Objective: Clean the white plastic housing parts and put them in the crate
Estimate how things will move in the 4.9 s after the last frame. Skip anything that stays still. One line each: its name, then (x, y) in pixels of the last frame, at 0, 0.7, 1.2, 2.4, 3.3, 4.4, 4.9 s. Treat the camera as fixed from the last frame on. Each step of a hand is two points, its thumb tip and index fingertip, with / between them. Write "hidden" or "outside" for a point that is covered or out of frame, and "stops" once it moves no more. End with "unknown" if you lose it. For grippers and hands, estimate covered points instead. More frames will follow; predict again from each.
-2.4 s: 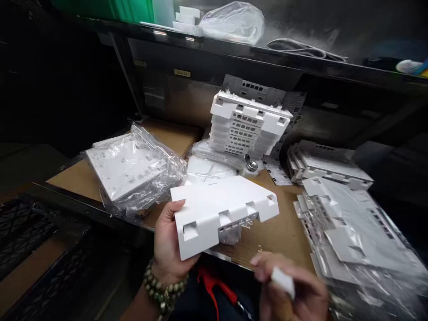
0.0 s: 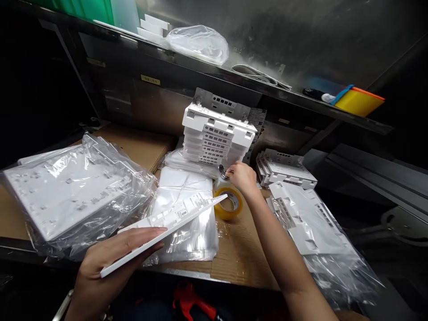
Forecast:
white plastic housing: (171, 227) (184, 226) (186, 230) (197, 232) (189, 222) hidden hidden
small white wipe: (225, 174) (198, 232) (179, 251) (252, 219) (171, 280) (250, 232) (256, 225)
left hand: (156, 248)/(163, 238) (175, 242)/(184, 230) (171, 254)/(184, 240) (173, 246)/(152, 203) (171, 208)/(158, 187) unknown
right hand: (227, 166)/(229, 173) (199, 240)/(198, 232) (194, 247)/(188, 242) (255, 222)/(249, 219) (178, 284)/(168, 280) (251, 236)/(247, 229) (259, 227)/(257, 221)

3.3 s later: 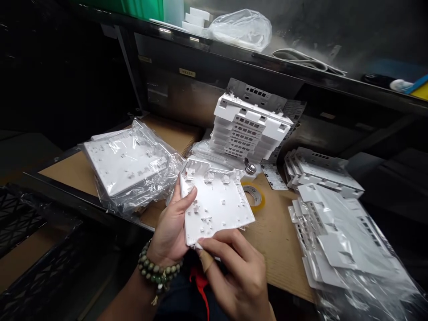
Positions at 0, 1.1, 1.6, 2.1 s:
white plastic housing: (214, 203) hidden hidden (211, 234)
small white wipe: (199, 245) (266, 225) (274, 219) (271, 204)
right hand: (204, 251)/(197, 244) (275, 229)/(272, 221) (285, 222)/(283, 216) (284, 207)/(282, 200)

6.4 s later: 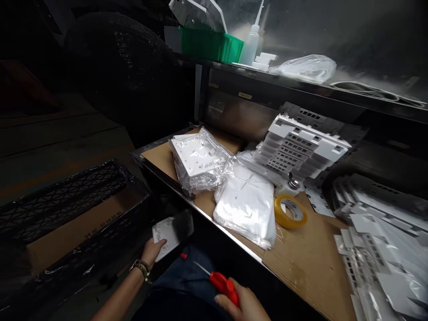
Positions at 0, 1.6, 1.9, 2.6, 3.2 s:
white plastic housing: (173, 234) (156, 240) (221, 277) (321, 290) (316, 294)
red air blow gun: (224, 285) (225, 272) (230, 270) (241, 265) (241, 265)
left hand: (169, 232)/(169, 231) (160, 249)/(160, 245) unknown
right hand: (215, 297)/(224, 298) (221, 288)/(227, 272) (276, 284)/(248, 261) outside/(370, 318) outside/(350, 305)

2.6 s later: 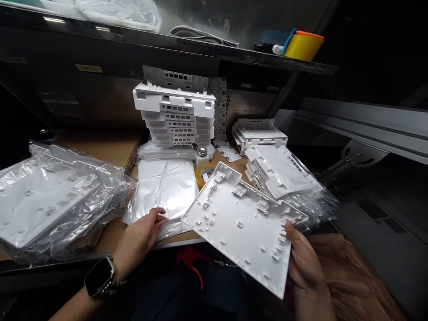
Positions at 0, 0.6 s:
left hand: (165, 224)/(165, 216) (166, 208)/(161, 201)

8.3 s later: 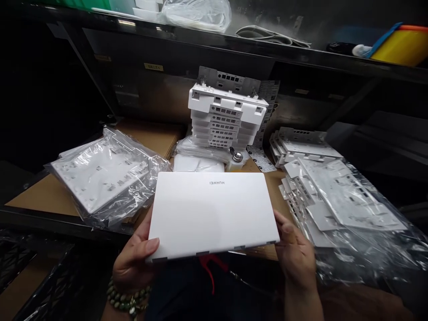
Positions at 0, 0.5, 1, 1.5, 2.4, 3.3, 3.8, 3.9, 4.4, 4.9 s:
white plastic housing: (213, 214) (210, 224) (207, 225) (206, 235) (202, 231) (194, 230) (205, 229) (206, 220) (187, 222) (187, 207)
small white wipe: (236, 184) (236, 184) (236, 184) (236, 184) (236, 184) (236, 184) (236, 184) (236, 184) (236, 184) (237, 171)
left hand: (156, 233)/(164, 199) (140, 248)/(151, 204) (166, 218)/(163, 199) unknown
right hand: (280, 224)/(271, 209) (288, 253)/(272, 229) (268, 246)/(265, 238) (264, 235)/(259, 229) (252, 231)/(248, 221) (251, 229)/(253, 198) (263, 226)/(271, 214) (269, 236)/(276, 231) (248, 186)/(243, 184) (240, 172)/(241, 172)

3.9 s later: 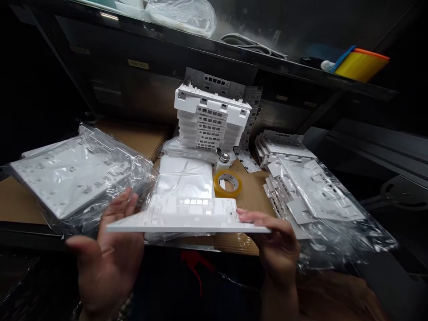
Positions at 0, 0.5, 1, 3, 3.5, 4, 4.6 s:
white plastic housing: (191, 219) (171, 222) (173, 208) hidden hidden hidden (189, 242)
small white wipe: (223, 185) (223, 185) (225, 172) (232, 210) (245, 191) (237, 187) (185, 190)
left hand: (89, 225)/(138, 201) (141, 224)/(157, 206) (141, 198)/(162, 191) unknown
right hand: (251, 230)/(256, 226) (233, 185)/(230, 184) (227, 172)/(228, 172) (241, 220)/(234, 213) (253, 196)/(247, 189) (244, 193)/(240, 187) (193, 197)/(181, 187)

